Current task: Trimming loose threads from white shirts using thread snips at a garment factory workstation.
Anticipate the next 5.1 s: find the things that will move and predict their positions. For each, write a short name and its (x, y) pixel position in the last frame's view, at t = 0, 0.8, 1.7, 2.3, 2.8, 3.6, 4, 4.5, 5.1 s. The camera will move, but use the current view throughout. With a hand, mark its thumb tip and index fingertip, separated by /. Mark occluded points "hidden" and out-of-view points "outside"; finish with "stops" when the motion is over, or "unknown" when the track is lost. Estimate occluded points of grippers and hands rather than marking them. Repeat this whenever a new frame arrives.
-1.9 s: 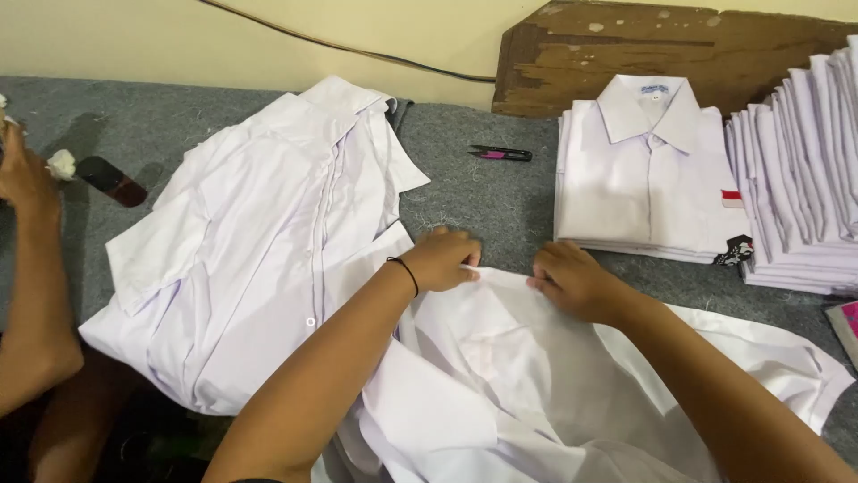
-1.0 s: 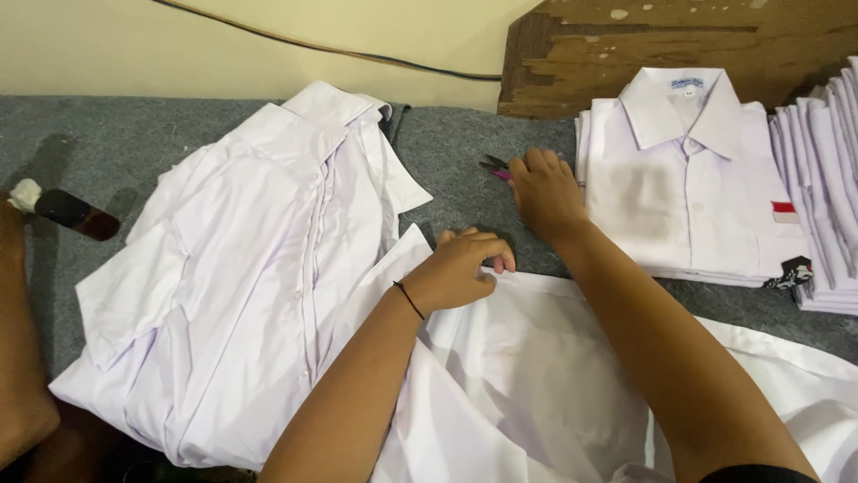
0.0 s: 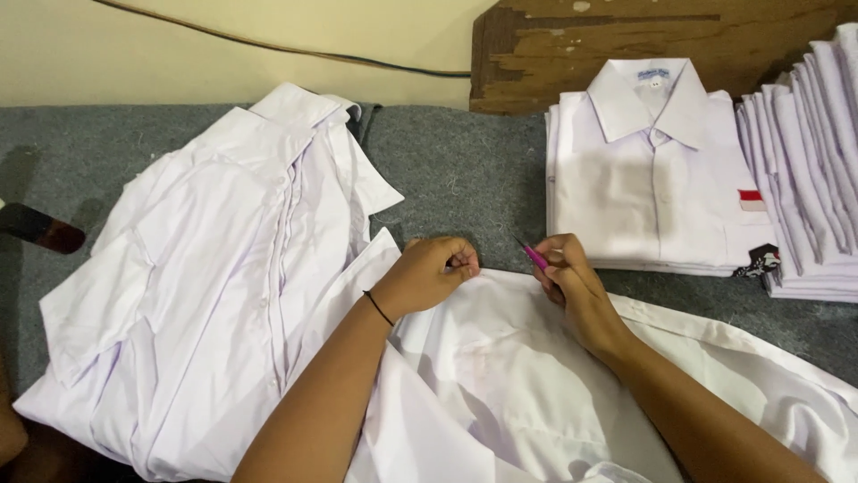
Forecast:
black and pink thread snips: (536, 259) (526, 281) (524, 279) (526, 278) (529, 276) (538, 266) (536, 268) (531, 279) (522, 277)
left hand: (475, 275)/(475, 271) (479, 275)/(481, 267) (482, 262)/(479, 268) (485, 260)/(481, 265) (480, 255)/(479, 263) (487, 280)/(487, 268) (481, 280)/(485, 279) (477, 267)/(476, 271) (477, 264)/(479, 267)
right hand: (550, 271)/(540, 252) (519, 288)/(525, 268) (513, 284)/(518, 273) (516, 282)/(519, 274) (520, 276)/(523, 268) (530, 261)/(529, 258) (526, 268)/(526, 260) (518, 278)/(519, 268) (509, 280)/(511, 267)

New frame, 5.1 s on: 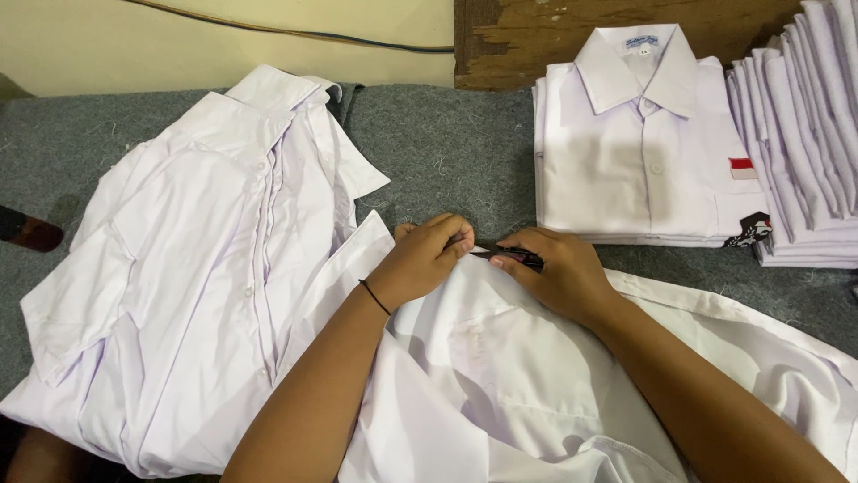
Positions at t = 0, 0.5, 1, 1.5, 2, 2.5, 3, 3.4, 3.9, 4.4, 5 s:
black and pink thread snips: (511, 255) (505, 256) (505, 256) (505, 256) (505, 256) (507, 256) (507, 255) (504, 255) (523, 238) stops
left hand: (466, 244)/(468, 247) (469, 243)/(468, 250) (470, 244)/(467, 251) (472, 245)/(469, 251) (470, 243)/(467, 250) (467, 243)/(465, 251) (467, 243)/(467, 247) (467, 242)/(467, 248) (437, 206)/(440, 210) (442, 217)/(445, 216) (450, 217)/(442, 218)
right hand: (499, 259)/(501, 246) (492, 260)/(494, 251) (493, 262)/(495, 252) (491, 260)/(495, 251) (493, 259)/(497, 251) (496, 260)/(500, 253) (495, 261)/(499, 252) (494, 259)/(496, 252) (511, 236)/(513, 232) stops

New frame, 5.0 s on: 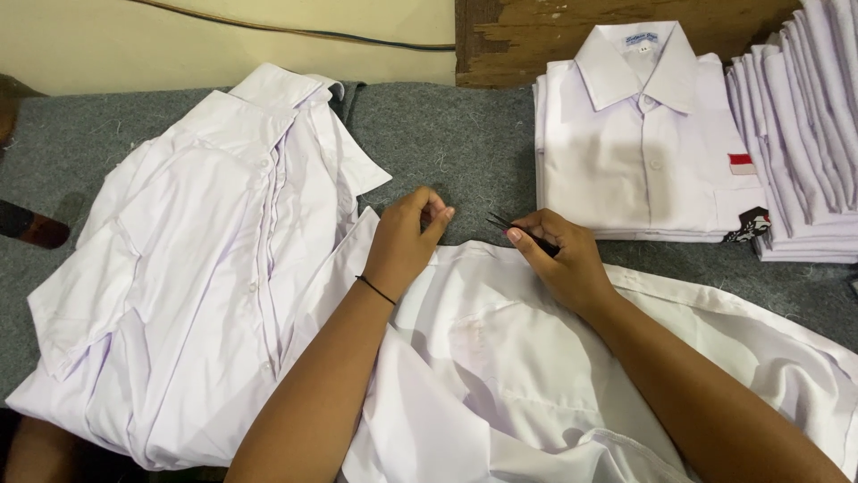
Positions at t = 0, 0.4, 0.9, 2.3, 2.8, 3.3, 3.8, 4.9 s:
black and pink thread snips: (524, 233) (525, 235) (524, 236) (536, 245) (543, 285) (537, 292) (533, 293) (510, 302)
left hand: (451, 212)/(443, 214) (449, 215)/(449, 214) (437, 209)/(438, 187) (491, 311)/(490, 304) (489, 298)/(481, 298) (492, 296)/(487, 295) (494, 292)/(485, 297) (486, 284)/(480, 286)
right hand: (516, 229)/(514, 228) (516, 231)/(516, 227) (517, 231)/(515, 231) (528, 241)/(519, 240) (535, 298)/(525, 292) (525, 313)/(518, 302) (523, 313)/(517, 302) (497, 323)/(494, 306)

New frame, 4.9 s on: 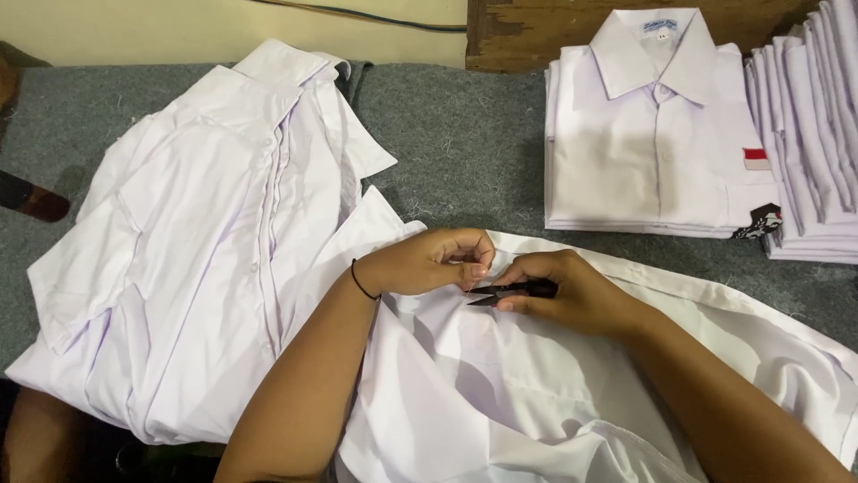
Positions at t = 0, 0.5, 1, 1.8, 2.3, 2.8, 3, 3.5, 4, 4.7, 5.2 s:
black and pink thread snips: (513, 291) (503, 294) (503, 294) (502, 281) (537, 239) (590, 200) (588, 192) (594, 209) (667, 269) (696, 211) (551, 312)
unfolded white shirt: (550, 364) (549, 363) (549, 364) (534, 367) (534, 367) (545, 367) (551, 369) (554, 373) (554, 382) (564, 373) (550, 381)
left hand: (489, 271)/(483, 274) (488, 275)/(484, 278) (489, 273)/(483, 275) (466, 214)/(464, 205) (434, 198)/(448, 177) (485, 241)/(495, 225) (488, 256)/(493, 232) (463, 256)/(467, 229) (411, 247)/(405, 230) (482, 310)/(499, 294) (480, 360)/(477, 358)
right hand: (499, 312)/(496, 294) (491, 310)/(488, 295) (490, 305)/(488, 299) (499, 279)/(492, 288) (543, 233)/(529, 245) (611, 187)/(575, 200) (604, 189)/(579, 208) (579, 210)/(595, 230) (661, 291)/(671, 284) (723, 237)/(725, 233) (531, 330)/(541, 323)

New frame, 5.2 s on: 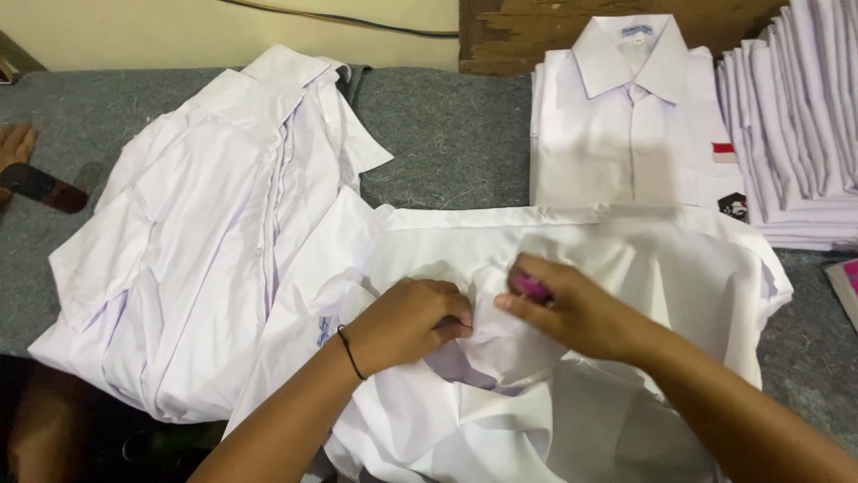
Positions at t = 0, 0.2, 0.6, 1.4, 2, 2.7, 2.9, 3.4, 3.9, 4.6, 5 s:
black and pink thread snips: (530, 286) (502, 272) (528, 261) (579, 234) (560, 245) (540, 263) (540, 289) (532, 313) stops
left hand: (466, 332)/(463, 330) (467, 308)/(466, 307) (481, 254)/(481, 259) (438, 174)/(441, 154) (477, 353)/(478, 333) (479, 334)/(477, 332) (479, 333)/(474, 331) (477, 316)/(470, 320) (474, 340)/(470, 324) (476, 329)/(475, 330) (478, 325)/(476, 324)
right hand: (511, 302)/(520, 296) (498, 271)/(498, 305) (531, 238)/(521, 271) (593, 210)/(562, 243) (562, 223)/(545, 250) (545, 258)/(541, 287) (540, 279)/(534, 305) (522, 318)/(519, 319) (528, 329)/(529, 332) (522, 332)/(526, 329) (527, 329)/(534, 334)

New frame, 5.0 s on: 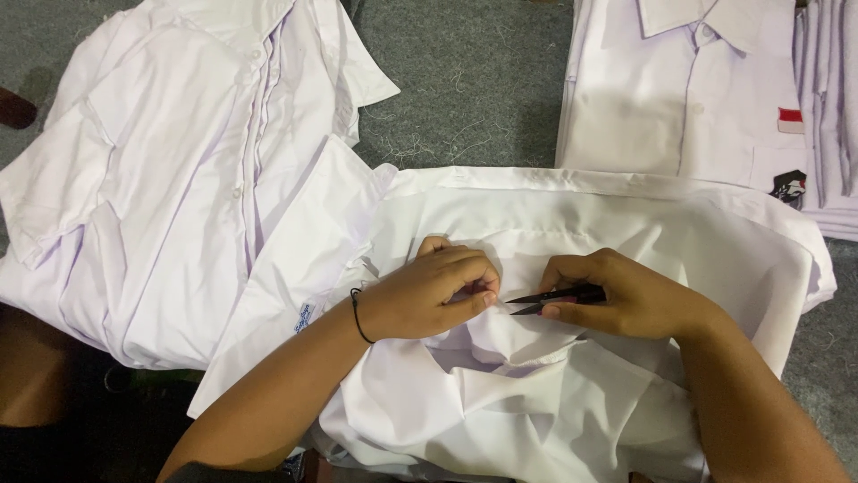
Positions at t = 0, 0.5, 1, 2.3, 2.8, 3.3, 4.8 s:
left hand: (490, 299)/(486, 296) (492, 317)/(489, 312) (493, 301)/(495, 305) (494, 287)/(493, 297) (496, 285)/(492, 295) (496, 286)/(489, 296) (490, 275)/(490, 281)
right hand: (547, 309)/(553, 314) (549, 310)/(561, 310) (548, 308)/(558, 310) (550, 308)/(559, 297) (544, 311)/(559, 312) (548, 310)/(564, 317) (527, 302)/(529, 304)

